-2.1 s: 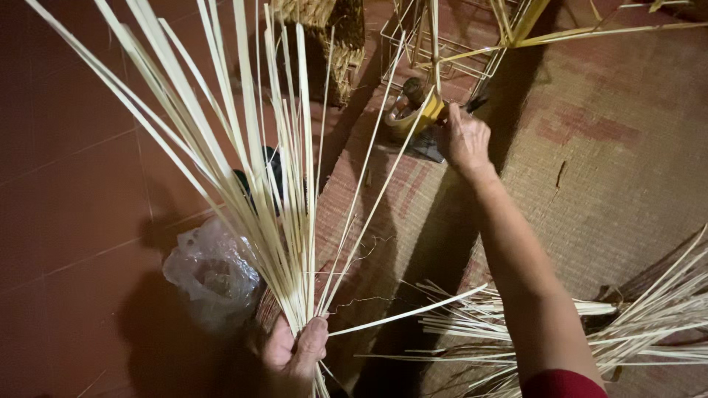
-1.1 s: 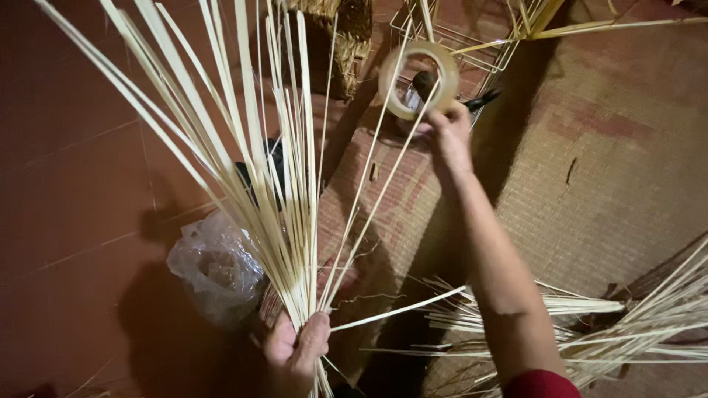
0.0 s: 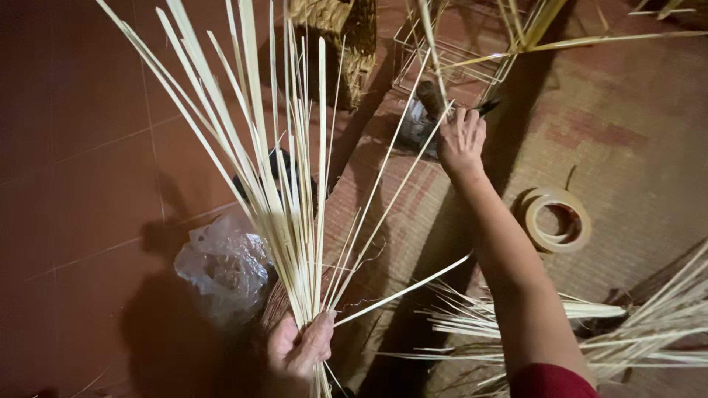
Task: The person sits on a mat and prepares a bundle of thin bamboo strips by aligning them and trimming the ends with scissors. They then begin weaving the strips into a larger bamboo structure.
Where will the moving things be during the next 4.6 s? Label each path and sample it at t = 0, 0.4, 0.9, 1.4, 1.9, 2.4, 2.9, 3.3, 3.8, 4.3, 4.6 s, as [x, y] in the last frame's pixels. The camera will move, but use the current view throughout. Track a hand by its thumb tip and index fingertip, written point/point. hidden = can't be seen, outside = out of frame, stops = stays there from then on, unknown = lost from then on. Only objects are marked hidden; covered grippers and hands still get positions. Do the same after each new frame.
fanned bundle of thin bamboo strips: [290, 243] [288, 250] [301, 218] [410, 222] [465, 262] [499, 305] [533, 332] [538, 337] [510, 320] [499, 308] [497, 314]
large black iron scissors: [485, 108] [478, 109] [467, 122] [603, 358] outside outside outside outside outside outside outside
left hand: [326, 320]/[328, 314] [324, 318]/[325, 314] [328, 283]/[329, 286] [416, 272]/[408, 282] [458, 315]/[451, 318] [485, 357]/[483, 362] [508, 392]/[509, 383] [514, 396]/[512, 383] [493, 375]/[496, 376] [487, 366]/[491, 357] [491, 376]/[500, 366]
right hand: [447, 133]/[445, 114] [453, 126]/[449, 105] [502, 114]/[504, 119] outside/[606, 387] outside outside outside outside outside outside outside

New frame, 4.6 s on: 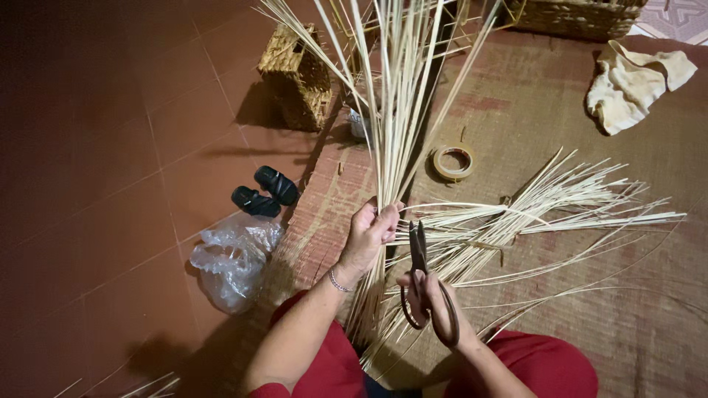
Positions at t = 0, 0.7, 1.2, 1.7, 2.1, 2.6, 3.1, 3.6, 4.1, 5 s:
fanned bundle of thin bamboo strips: [389, 171] [423, 188] [426, 188] [418, 188] [407, 188] [431, 196] [434, 206] [437, 198] [432, 199] [428, 194]
large black iron scissors: [423, 279] [434, 276] [451, 271] [453, 272] [506, 257] [471, 258] [493, 261] [502, 249] [490, 255] [478, 260]
left hand: [392, 207]/[401, 207] [415, 222]/[416, 224] [415, 230]/[422, 224] [422, 223]/[423, 221] [418, 221]/[422, 217] [423, 224]/[432, 227] [435, 230]/[440, 229] stops
right hand: [431, 271]/[401, 281] [458, 268]/[407, 283] [473, 265]/[425, 275] [470, 269]/[427, 269] [536, 258]/[483, 256] [474, 270]/[451, 265] [490, 261]/[464, 248] [495, 246]/[479, 240] [487, 248]/[466, 254] [475, 258]/[455, 262]

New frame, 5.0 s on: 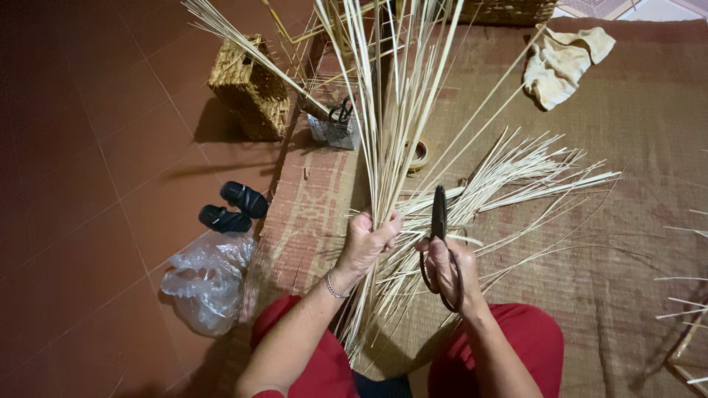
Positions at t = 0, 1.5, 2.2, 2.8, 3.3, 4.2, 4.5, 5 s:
fanned bundle of thin bamboo strips: [385, 188] [390, 192] [365, 179] [374, 188] [380, 190] [398, 184] [410, 194] [416, 197]
large black iron scissors: [439, 243] [591, 209] [686, 225] [454, 228] [444, 227] [506, 197] [508, 200] [524, 210]
left hand: [400, 221]/[399, 220] [401, 218]/[406, 220] [384, 211]/[384, 213] [393, 222]/[392, 217] [397, 221]/[397, 220] [396, 220]/[400, 218] [401, 233]/[404, 230] [404, 236]/[406, 234]
right hand: [436, 242]/[419, 249] [539, 187]/[558, 188] [668, 204]/[685, 203] [458, 221]/[429, 223] [447, 221]/[421, 231] [517, 200]/[479, 187] [507, 199]/[483, 191] [535, 207]/[493, 213]

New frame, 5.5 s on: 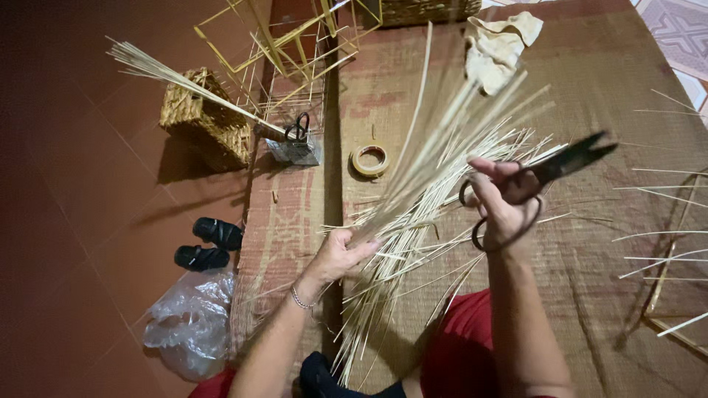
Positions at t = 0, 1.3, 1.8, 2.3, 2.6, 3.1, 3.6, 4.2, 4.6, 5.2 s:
fanned bundle of thin bamboo strips: [393, 208] [404, 219] [390, 218] [364, 208] [359, 201] [291, 178] [310, 186] [323, 183] [335, 190] [296, 178]
large black iron scissors: [531, 182] [505, 195] [510, 195] [513, 197] [536, 193] [568, 187] [543, 217] [555, 294] stops
left hand: [375, 247]/[376, 250] [379, 256]/[386, 262] [374, 249]/[385, 258] [369, 240]/[373, 243] [361, 234]/[366, 236] [291, 209]/[292, 204] [320, 213]/[317, 222] [332, 212]/[341, 209] [339, 215]/[348, 214] [310, 207]/[312, 207]
right hand: [482, 179]/[495, 173] [458, 191]/[464, 187] [468, 187]/[471, 187] [468, 192]/[466, 190] [495, 184]/[500, 182] [542, 188]/[554, 183] [531, 229]/[550, 229] [475, 242]/[467, 241] [396, 198]/[383, 202] [493, 220]/[494, 220]

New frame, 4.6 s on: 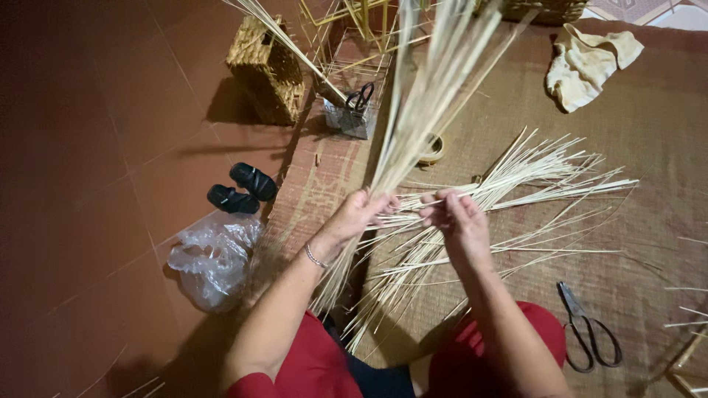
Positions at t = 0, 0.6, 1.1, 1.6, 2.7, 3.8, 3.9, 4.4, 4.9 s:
fanned bundle of thin bamboo strips: [389, 171] [355, 150] [405, 176] [418, 186] [418, 192] [410, 189] [410, 190] [377, 171] [333, 158]
small bunch of a few bamboo strips: hidden hidden hidden hidden hidden hidden hidden [502, 200] [578, 241]
left hand: [387, 197]/[396, 198] [362, 182]/[363, 183] [400, 212]/[402, 205] [409, 218]/[413, 221] [413, 222]/[413, 220] [411, 219]/[411, 220] [410, 218]/[409, 220] [382, 193]/[383, 200] [343, 180]/[343, 184]
right hand: [452, 193]/[437, 194] [536, 239]/[536, 240] [437, 210]/[433, 195] [431, 213]/[426, 210] [435, 211]/[435, 211] [434, 210]/[431, 211] [434, 211]/[430, 212] [482, 198]/[477, 198] [644, 222]/[638, 228]

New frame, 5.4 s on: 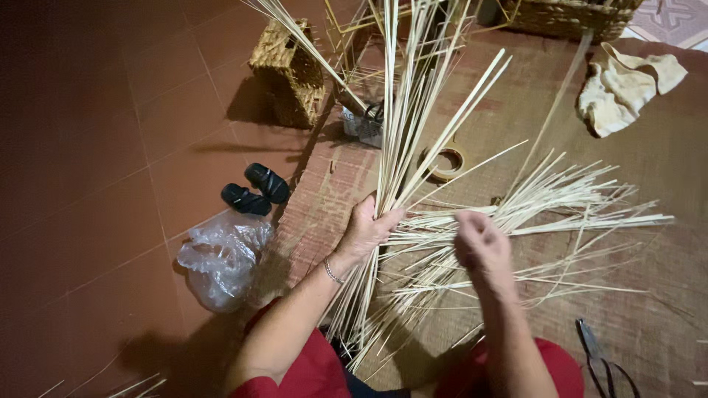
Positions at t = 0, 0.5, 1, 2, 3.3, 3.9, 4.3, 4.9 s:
fanned bundle of thin bamboo strips: [391, 182] [411, 184] [337, 162] [394, 181] [419, 187] [416, 188] [427, 195] [415, 192]
small bunch of a few bamboo strips: [503, 210] [481, 197] [611, 237] [552, 234] [481, 212] [472, 206] stops
left hand: [401, 211]/[398, 209] [416, 216]/[413, 215] [349, 178]/[345, 183] [394, 208]/[387, 207] [413, 222]/[410, 227] [413, 214]/[411, 220] [423, 221]/[425, 219] [416, 211]/[418, 213]
right hand: [463, 219]/[459, 218] [437, 204]/[438, 213] [579, 217]/[576, 226] [544, 232]/[530, 229] [437, 213]/[439, 213] [462, 213]/[455, 211] [458, 207]/[441, 202] [469, 204]/[455, 204]

